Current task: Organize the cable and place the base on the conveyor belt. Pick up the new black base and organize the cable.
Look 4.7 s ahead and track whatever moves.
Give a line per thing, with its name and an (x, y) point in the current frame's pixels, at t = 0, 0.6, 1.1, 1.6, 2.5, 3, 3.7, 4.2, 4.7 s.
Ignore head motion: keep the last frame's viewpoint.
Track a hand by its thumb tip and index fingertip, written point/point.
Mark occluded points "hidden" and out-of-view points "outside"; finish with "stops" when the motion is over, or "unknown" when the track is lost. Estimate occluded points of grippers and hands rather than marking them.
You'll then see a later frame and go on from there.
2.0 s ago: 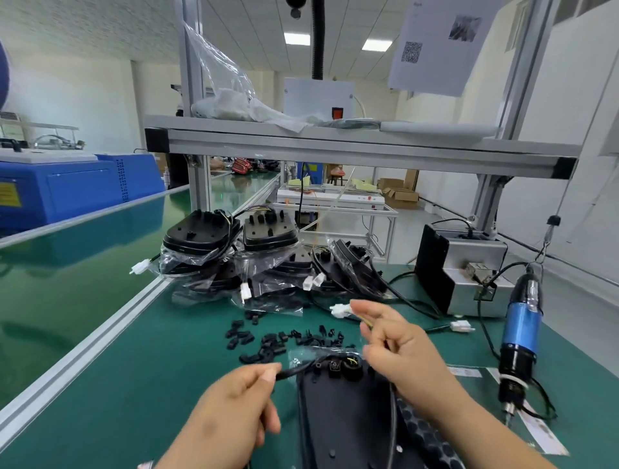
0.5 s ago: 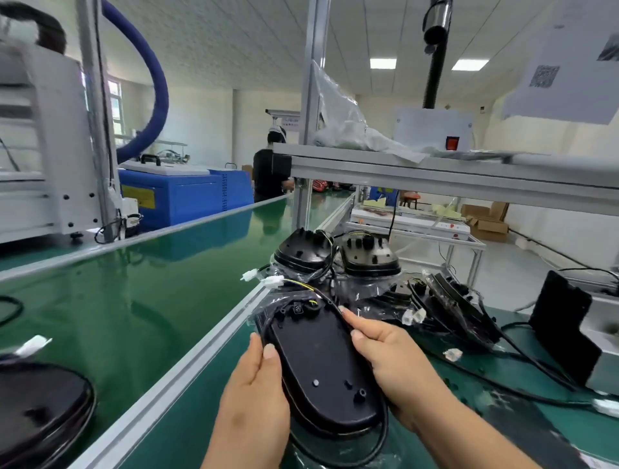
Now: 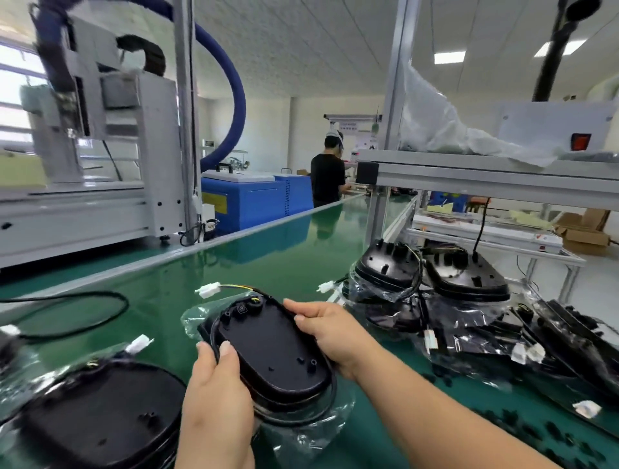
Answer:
black plastic base: (271, 350) (218, 336) (209, 334) (210, 338) (231, 348) stops
black plastic base: (389, 267) (389, 267) (389, 267) (389, 267) (391, 265) (386, 259) (509, 403) outside outside
black cable with white connector: (314, 419) (266, 368) (270, 367) (236, 326) (236, 326) (236, 326) (236, 326) hidden hidden
black cable with white connector: (419, 273) (419, 273) (419, 273) (419, 273) (420, 260) (417, 258) (591, 429) outside outside
left hand: (226, 342)/(210, 327) (192, 334)/(163, 335) (219, 327)/(169, 321) (256, 333)/(235, 383) (371, 250)/(347, 250) (361, 251)/(362, 254) (475, 363)/(460, 352) (521, 438)/(539, 448) (504, 448)/(521, 432)
right hand: (294, 322)/(282, 306) (238, 313)/(223, 302) (233, 322)/(221, 312) (250, 292)/(250, 295) (407, 268)/(402, 288) (393, 266)/(388, 271) (563, 465)/outside outside outside

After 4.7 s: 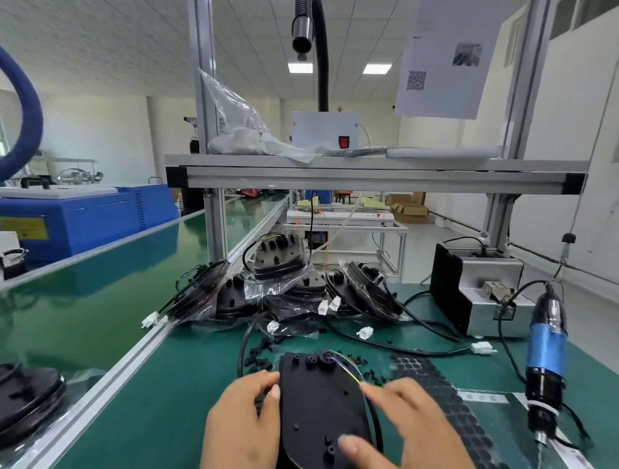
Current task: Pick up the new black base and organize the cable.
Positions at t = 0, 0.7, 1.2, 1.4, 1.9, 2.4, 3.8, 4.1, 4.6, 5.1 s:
black plastic base: (322, 411) (317, 406) (320, 408) (320, 409) (345, 406) (336, 420) (326, 351) stops
black cable with white connector: (376, 425) (259, 411) (324, 376) (328, 399) (342, 412) (322, 439) (373, 295) (375, 290) (375, 299) (420, 322)
left hand: (277, 382)/(286, 365) (290, 457)/(277, 464) (282, 298)/(302, 305) (277, 330)/(299, 336) (293, 346)/(312, 358) (280, 363)/(298, 375) (353, 335)/(341, 357) (342, 332)/(342, 354) (346, 322)/(344, 346) (367, 328)/(375, 328)
right hand: (333, 458)/(337, 379) (324, 424)/outside (339, 454)/(368, 456) (334, 436)/(375, 436) (376, 429)/(408, 446) (350, 442)/(374, 457) (365, 296)/(365, 298) (350, 309)/(352, 304) (384, 272)/(378, 279) (400, 268)/(382, 266)

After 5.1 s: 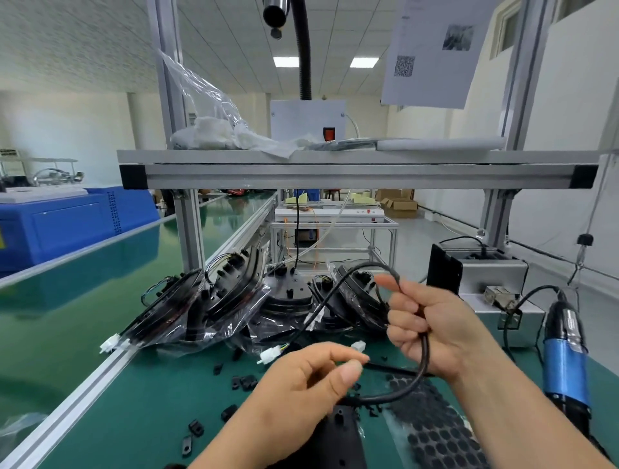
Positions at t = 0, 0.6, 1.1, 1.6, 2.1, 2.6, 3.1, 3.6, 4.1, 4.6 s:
black cable with white connector: (424, 353) (397, 265) (370, 278) (293, 258) (275, 252) (310, 266) (310, 260) (230, 256) (244, 264) (390, 412)
left hand: (359, 366)/(369, 360) (310, 339)/(313, 375) (308, 276)/(308, 250) (241, 254)/(254, 269) (214, 264)/(222, 274) (256, 280)/(264, 284) (264, 272)/(270, 270) (279, 228)/(295, 209) (309, 269)/(310, 250) (309, 392)/(310, 397)
right hand: (396, 280)/(374, 278) (415, 136)/(393, 145) (379, 198)/(365, 204) (403, 200)/(384, 200) (414, 203)/(410, 214) (487, 189)/(485, 195) (514, 205)/(505, 213) (331, 369)/(332, 353) (340, 328)/(340, 327) (358, 344)/(350, 326)

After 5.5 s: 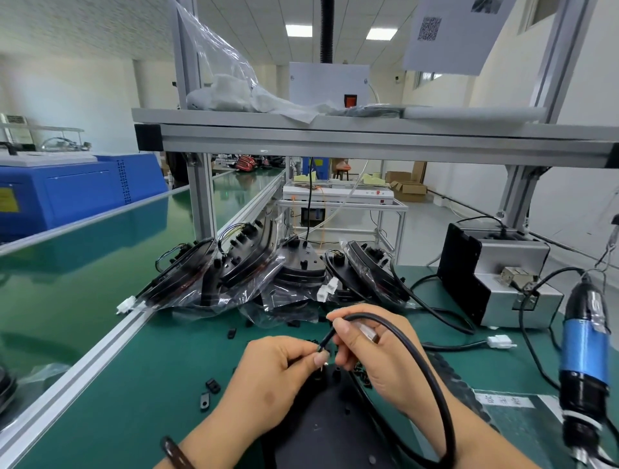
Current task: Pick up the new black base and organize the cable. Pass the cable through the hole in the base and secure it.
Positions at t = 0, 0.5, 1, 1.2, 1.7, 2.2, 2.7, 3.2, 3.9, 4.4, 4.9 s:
black cable with white connector: (430, 382) (425, 385) (425, 371) (408, 405) (344, 215) (349, 213) (324, 164) (336, 197) (351, 144) (325, 130) (190, 301)
left hand: (329, 353)/(321, 369) (329, 359)/(325, 372) (335, 347)/(339, 349) (328, 337)/(331, 355) (295, 298)/(326, 353) (317, 227)/(281, 128) (247, 190)/(260, 225) (261, 239)/(263, 273) (339, 144)/(339, 183) (312, 125)/(325, 169) (179, 218)/(202, 241)
right hand: (335, 320)/(327, 320) (323, 327)/(321, 342) (329, 332)/(326, 307) (395, 230)/(379, 228) (463, 56)/(469, 44) (425, 19)/(420, 14) outside/(553, 11) (526, 41)/(528, 44) (478, 42)/(482, 35) (497, 24)/(485, 33) (339, 311)/(345, 328)

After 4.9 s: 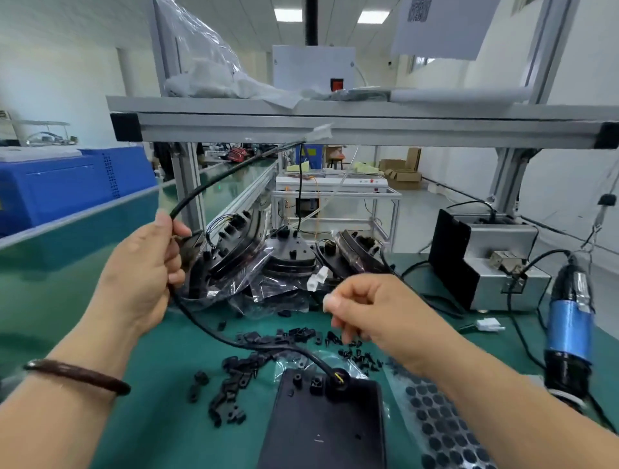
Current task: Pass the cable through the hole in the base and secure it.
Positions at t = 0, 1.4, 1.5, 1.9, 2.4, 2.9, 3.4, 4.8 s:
black cable with white connector: (176, 295) (162, 319) (155, 319) (165, 315) (158, 314) (168, 317) (168, 317) (172, 324)
small black cable clip: hidden hidden hidden hidden hidden (312, 322) (305, 334) (312, 377)
left hand: (158, 209)/(183, 233) (326, 375)/(340, 354) (319, 375)/(339, 358) (307, 387)/(317, 381) (311, 383)/(324, 360) (301, 352)/(309, 343) (311, 341)/(305, 355) (306, 376)/(312, 376)
right hand: (325, 300)/(331, 316) (330, 382)/(330, 391) (330, 383)/(331, 392) (328, 383)/(333, 386) (313, 324)/(315, 320) (305, 327)/(305, 316) (303, 331)/(299, 333) (301, 361)/(307, 369)

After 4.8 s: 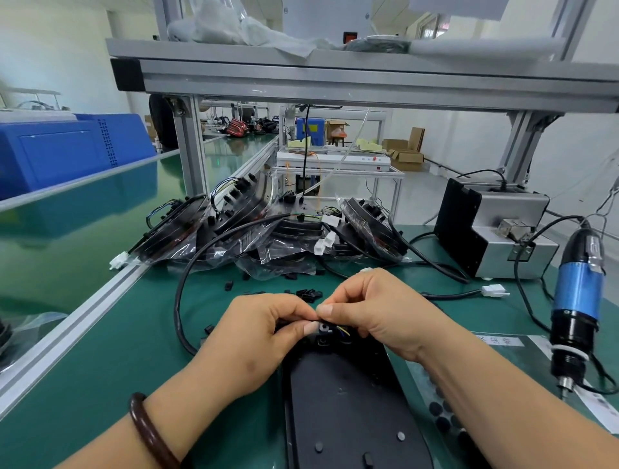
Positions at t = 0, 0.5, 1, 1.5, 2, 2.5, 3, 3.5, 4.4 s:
black cable with white connector: (186, 271) (187, 269) (199, 260) (197, 263) (191, 264) (183, 268) (184, 269) (187, 271) (177, 255)
small black cable clip: (324, 327) (323, 327) (328, 337) (329, 335) (325, 336) (321, 334) (316, 333) (312, 331) hidden
left hand: (318, 326)/(325, 325) (318, 329)/(324, 312) (333, 352)/(337, 329) (331, 348)/(338, 329) (334, 351)/(335, 310) (325, 328)/(323, 328) (322, 330)/(323, 329) (314, 339)/(323, 312) (319, 315)/(335, 306)
right hand: (313, 313)/(319, 319) (313, 323)/(321, 322) (376, 258)/(373, 266) (368, 297)/(365, 298) (360, 298)/(360, 305) (315, 319)/(316, 325) (318, 319)/(320, 325) (316, 329)/(320, 335) (317, 333)/(316, 332)

